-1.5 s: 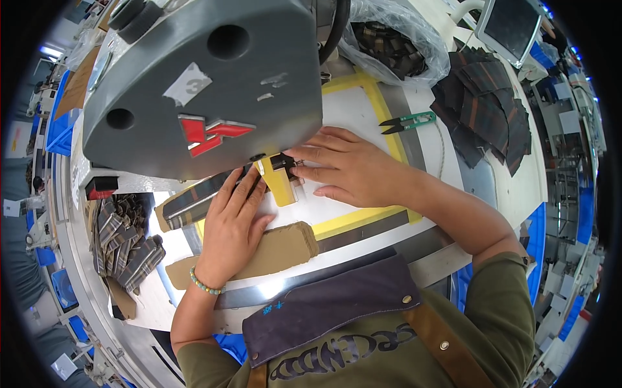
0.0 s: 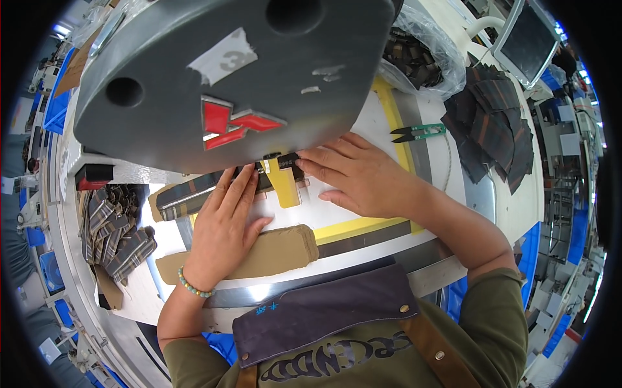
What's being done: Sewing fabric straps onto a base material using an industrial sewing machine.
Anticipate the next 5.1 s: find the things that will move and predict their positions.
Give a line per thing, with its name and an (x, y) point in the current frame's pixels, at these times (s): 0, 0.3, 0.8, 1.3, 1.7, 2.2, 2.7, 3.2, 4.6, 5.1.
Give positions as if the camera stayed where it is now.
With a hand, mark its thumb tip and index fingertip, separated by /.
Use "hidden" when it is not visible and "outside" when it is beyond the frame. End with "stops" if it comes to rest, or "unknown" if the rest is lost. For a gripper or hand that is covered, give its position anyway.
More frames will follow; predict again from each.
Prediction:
plaid zipper strip with tan backing: (202, 193) (203, 192) (198, 194) (198, 194) (198, 195) (198, 194) (198, 191) (214, 190) (214, 190) (193, 196)
small plaid fabric loop: hidden hidden hidden hidden hidden hidden hidden hidden (298, 215) (285, 162)
left hand: (261, 221)/(252, 172) (260, 220)/(251, 171) (256, 222)/(249, 172) (259, 222)/(251, 172) (259, 223)/(250, 173) (261, 220)/(251, 171) (264, 221)/(254, 171) outside (281, 215)/(287, 223) (267, 207)/(274, 178)
right hand: (322, 199)/(304, 163) (322, 198)/(305, 163) (324, 197)/(305, 170) (325, 199)/(306, 174) (325, 198)/(306, 175) (326, 203)/(311, 182) (324, 206)/(310, 181) (430, 55)/(424, 42) (326, 216)/(307, 212) (298, 154)/(298, 152)

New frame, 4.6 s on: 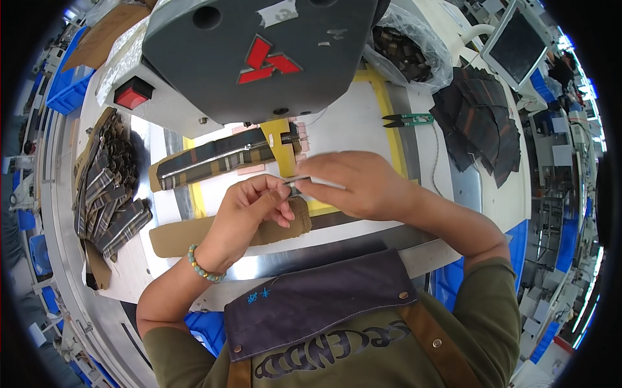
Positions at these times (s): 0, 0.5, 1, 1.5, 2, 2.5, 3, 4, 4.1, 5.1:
plaid zipper strip with tan backing: (216, 157) (199, 159) (201, 157) (199, 158) (201, 158) (200, 159) (199, 159) (188, 150) (188, 149) (203, 154)
small plaid fabric loop: (295, 184) (286, 139) (293, 133) (292, 134) (289, 134) (288, 136) (290, 133) (301, 126) (301, 125) (291, 133)
left hand: (279, 185)/(284, 193) (266, 180)/(275, 151) (274, 182)/(282, 142) (278, 184)/(286, 145) (276, 183)/(279, 142) (277, 182)/(279, 145) (278, 183)/(282, 142) (280, 159)/(284, 122) (281, 159)/(284, 122) (264, 181)/(275, 143)
right hand: (322, 187)/(305, 180) (298, 133)/(298, 133) (301, 131)/(299, 126) (314, 167)/(298, 143) (313, 168)/(299, 144) (311, 166)/(299, 143) (311, 170)/(300, 145) (317, 135)/(313, 105) unknown

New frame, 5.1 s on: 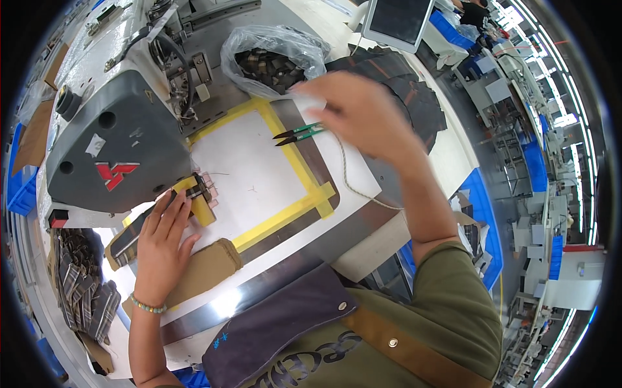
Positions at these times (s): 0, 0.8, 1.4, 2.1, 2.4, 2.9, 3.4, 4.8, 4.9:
plaid zipper strip with tan backing: (136, 231) (150, 225) (150, 225) (144, 230) (146, 229) (145, 229) (142, 231) (130, 228) (130, 226)
dark plaid fabric strap: hidden (388, 50) (316, 173) (267, 168) (264, 167) (262, 172) (282, 141) (278, 125) (275, 120)
left hand: (193, 237)/(187, 203) (219, 247)/(213, 218) (244, 230)/(248, 230) (211, 231)/(208, 198) (211, 229)/(207, 197) (213, 225)/(208, 194) (198, 221)/(203, 196) (178, 209)/(184, 181) (176, 207)/(180, 184)
right hand: (313, 116)/(302, 91) (393, 60)/(390, 53) (250, 205)/(242, 190) (207, 173)/(216, 166) (211, 172)/(221, 167) (216, 170)/(218, 160) (242, 185)/(220, 192) (229, 177)/(213, 178) (228, 172)/(211, 172)

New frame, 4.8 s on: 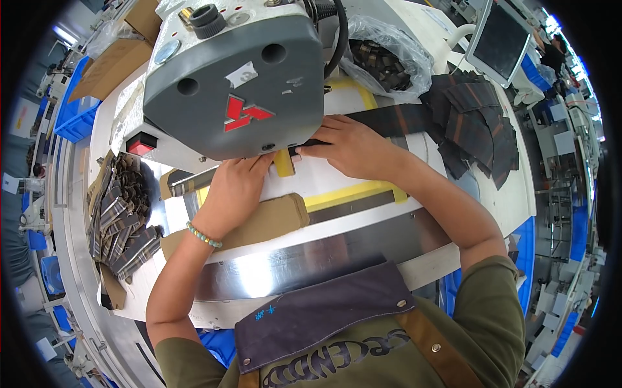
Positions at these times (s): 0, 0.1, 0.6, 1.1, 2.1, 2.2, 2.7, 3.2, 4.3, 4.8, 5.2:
plaid zipper strip with tan backing: (199, 179) (198, 177) (194, 174) (202, 184) (217, 182) (219, 182) (221, 182) (201, 187) (204, 185) (194, 181) (189, 184)
dark plaid fabric strap: (379, 121) (377, 116) (376, 114) (378, 132) (376, 139) (376, 138) (374, 139) (376, 139) (377, 137) (377, 116) (377, 113)
left hand: (259, 174)/(273, 149) (255, 172)/(265, 150) (253, 147)/(247, 131) (260, 158)/(263, 156) (280, 174)/(278, 164) (283, 186)/(284, 165) (286, 193)/(292, 164) (270, 187)/(264, 155) (266, 195)/(274, 157) (251, 167)/(259, 149) (246, 167)/(256, 150)
right hand: (320, 157)/(302, 153) (319, 152)/(302, 148) (323, 144)/(310, 136) (320, 169)/(303, 145) (323, 176)/(302, 169) (324, 176)/(303, 169) (323, 177)/(303, 162) (320, 176)/(304, 161) (321, 174)/(303, 159) (315, 153)/(298, 140) (320, 149)/(303, 139)

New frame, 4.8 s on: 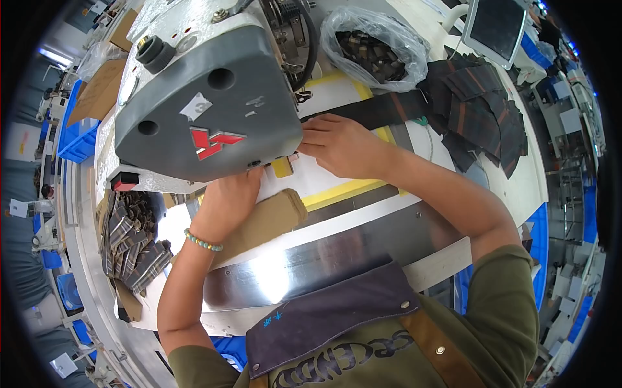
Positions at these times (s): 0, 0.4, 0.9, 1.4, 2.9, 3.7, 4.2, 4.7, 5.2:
plaid zipper strip with tan backing: (194, 196) (191, 198) (199, 195) (197, 199) (209, 192) (214, 192) (210, 195) (210, 190) (210, 190)
dark plaid fabric strap: (374, 112) (373, 109) (371, 123) (371, 124) (366, 127) (369, 127) (371, 129) (364, 125) (366, 126)
left hand: (250, 177)/(256, 157) (245, 177)/(254, 159) (254, 183)/(265, 157) (254, 187)/(264, 159) (288, 237)/(285, 215) (275, 213)/(254, 182) (273, 221)/(258, 194) outside (309, 254)/(303, 226)
right hand: (313, 156)/(294, 145) (317, 153)/(298, 143) (313, 172)/(290, 161) (320, 165)/(297, 152) (323, 161)/(299, 146) (322, 170)/(301, 153) (323, 173)/(301, 154) (320, 167)/(297, 148) (323, 167)/(301, 148)

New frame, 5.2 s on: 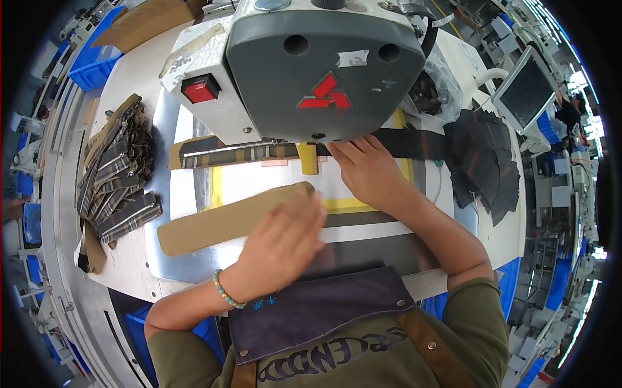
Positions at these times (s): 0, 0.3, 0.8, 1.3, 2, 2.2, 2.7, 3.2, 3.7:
plaid zipper strip with tan backing: (233, 153) (233, 153) (233, 153) (229, 155) (232, 155) (231, 156) (223, 152) (221, 172) (236, 219)
dark plaid fabric strap: (396, 143) (394, 140) (394, 141) (393, 145) (395, 145) (395, 144) (400, 146) (404, 184) (377, 223)
stack of tan fabric pieces: (235, 220) (238, 217) (246, 218) (252, 224) stops
left hand: (314, 244)/(322, 213) (281, 232)/(287, 192) (297, 242)/(305, 199) (285, 189)/(282, 155) (285, 189)/(283, 156) (285, 189)/(283, 155) (265, 175)/(277, 144) (261, 183)/(273, 158) (304, 219)/(324, 192)
right hand: (344, 167)/(331, 143) (343, 163)/(329, 139) (344, 168)/(330, 144) (342, 172)/(330, 147) (344, 174)/(331, 146) (343, 171)/(330, 146) (343, 165)/(332, 146) (333, 172)/(331, 166) (384, 188)/(386, 175)

